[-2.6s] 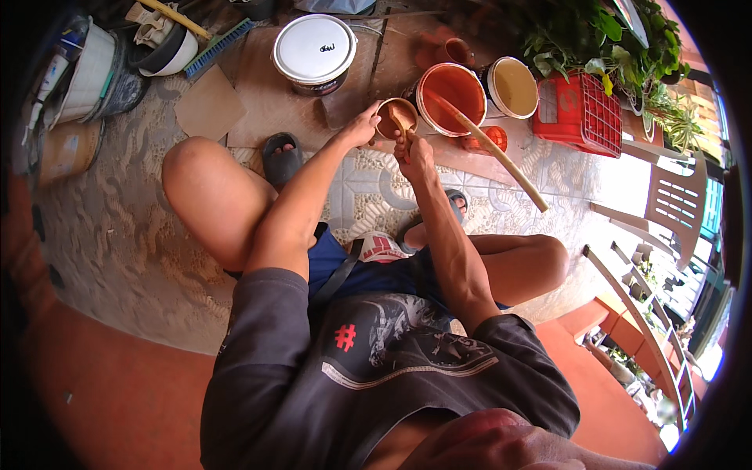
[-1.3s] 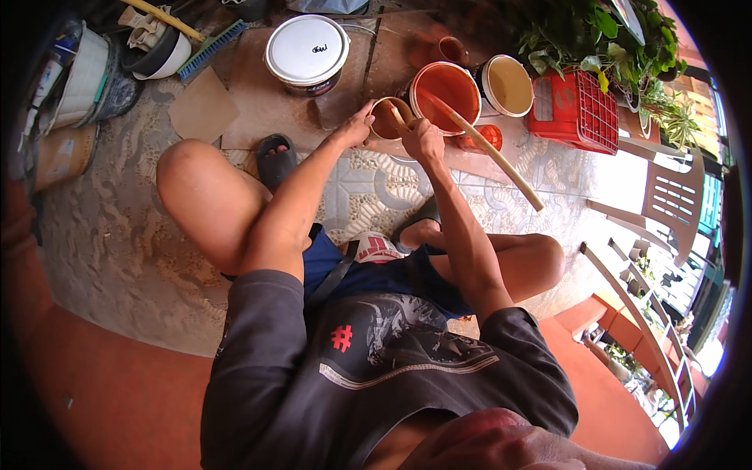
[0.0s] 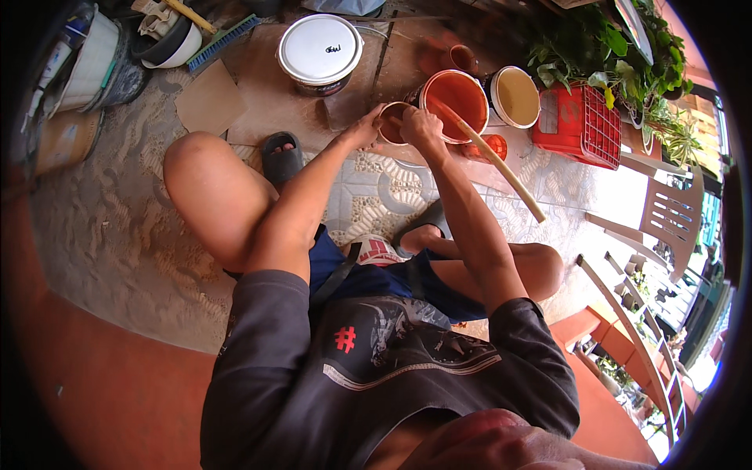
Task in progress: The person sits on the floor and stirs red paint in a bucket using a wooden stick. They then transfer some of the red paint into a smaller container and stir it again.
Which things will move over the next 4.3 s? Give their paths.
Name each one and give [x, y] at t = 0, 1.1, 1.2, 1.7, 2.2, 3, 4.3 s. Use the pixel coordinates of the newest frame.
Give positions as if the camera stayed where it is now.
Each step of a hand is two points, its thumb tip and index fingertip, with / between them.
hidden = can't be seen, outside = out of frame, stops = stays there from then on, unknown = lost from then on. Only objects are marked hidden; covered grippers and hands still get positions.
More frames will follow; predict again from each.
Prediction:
wooden-handled paintbrush: [401, 123] [410, 131] [409, 131] [407, 139] [409, 134] [404, 135] [400, 133]
right hand: [392, 121]/[408, 121] [420, 135]/[409, 135] [419, 136]/[407, 135] [405, 145]/[409, 150] [411, 139]/[404, 146] [408, 140]/[397, 150] [400, 140]/[402, 145]

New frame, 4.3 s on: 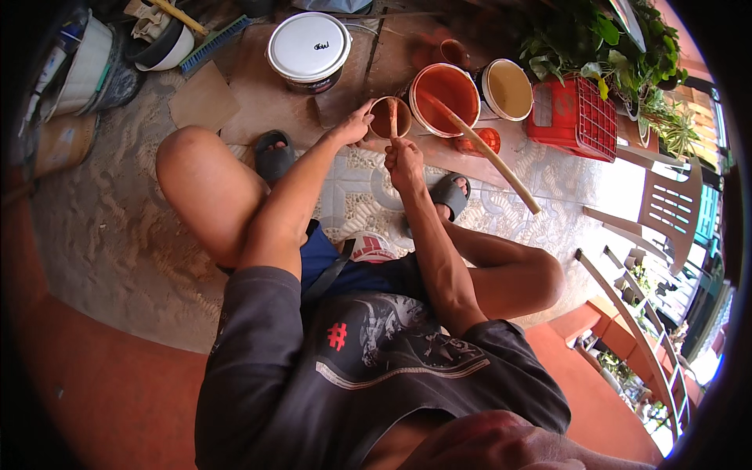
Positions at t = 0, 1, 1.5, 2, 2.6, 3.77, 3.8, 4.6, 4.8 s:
wooden-handled paintbrush: [394, 128] [399, 129] [398, 130] [416, 127] [421, 130] [413, 138] [412, 138] [399, 124] [398, 119]
left hand: [373, 115]/[374, 97] [374, 113]/[375, 95] [378, 117]/[378, 99] [387, 95]/[383, 85] [396, 91]/[393, 78] [387, 88]/[378, 76] stops
right hand: [394, 135]/[396, 141] [402, 136]/[404, 144] [404, 132]/[395, 142] [401, 140]/[404, 143] [399, 152]/[406, 147] [398, 155]/[401, 154] [397, 156]/[400, 155] [391, 133]/[380, 146] [388, 128]/[379, 144]

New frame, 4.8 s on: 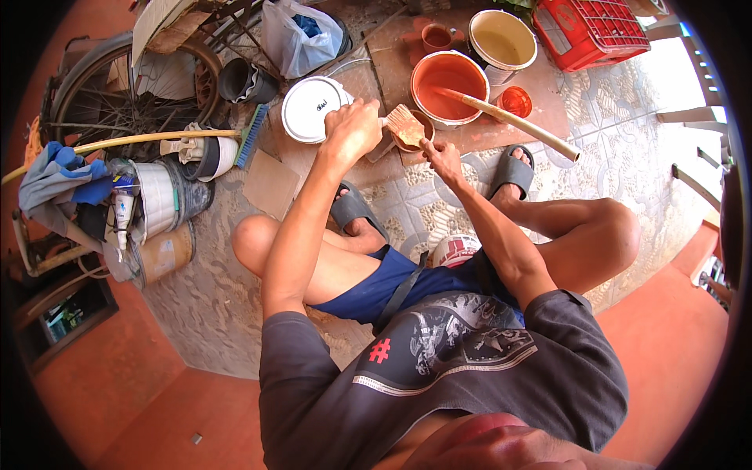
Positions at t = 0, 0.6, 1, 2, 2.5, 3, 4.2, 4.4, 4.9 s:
long wooden stirring stick: [510, 117] [510, 117] [506, 117] [465, 69] [470, 68] [478, 69] [492, 73] [497, 84] [480, 76]
left hand: [382, 121]/[371, 113] [384, 119]/[372, 113] [386, 114]/[374, 108] [409, 95]/[403, 76] [406, 106]/[402, 89] [411, 107]/[408, 89] [406, 111]/[401, 97] stops
right hand: [421, 140]/[425, 155] [427, 144]/[431, 150] [508, 123]/[526, 113] [455, 76]/[459, 73] [464, 76]/[467, 73] [468, 78]/[470, 75] [480, 73]/[482, 74] [479, 90]/[479, 92] [467, 79]/[473, 84]

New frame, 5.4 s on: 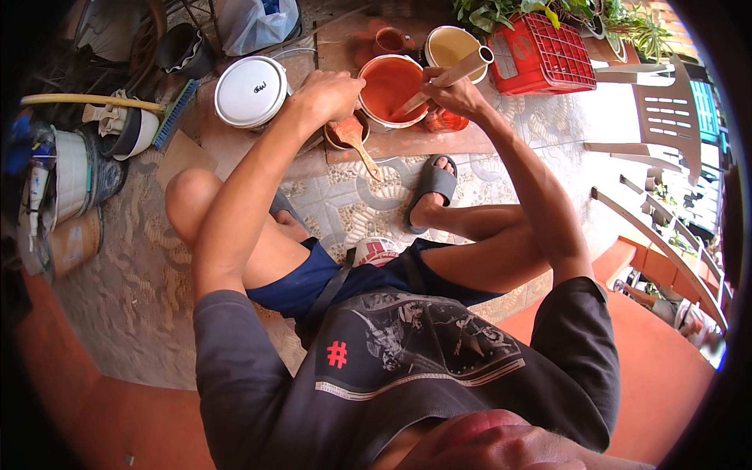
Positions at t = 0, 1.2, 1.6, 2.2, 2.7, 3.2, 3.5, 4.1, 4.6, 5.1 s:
long wooden stirring stick: [439, 85] [430, 87] [430, 83] [435, 80] [431, 82] [433, 77] [432, 84] [436, 90] [431, 81] [423, 80]
left hand: [354, 106]/[356, 88] [361, 109]/[361, 91] [360, 112]/[360, 93] [359, 113]/[359, 93] [360, 115]/[361, 95] [361, 112]/[361, 93] [362, 114]/[360, 97] [372, 106]/[374, 87] stops

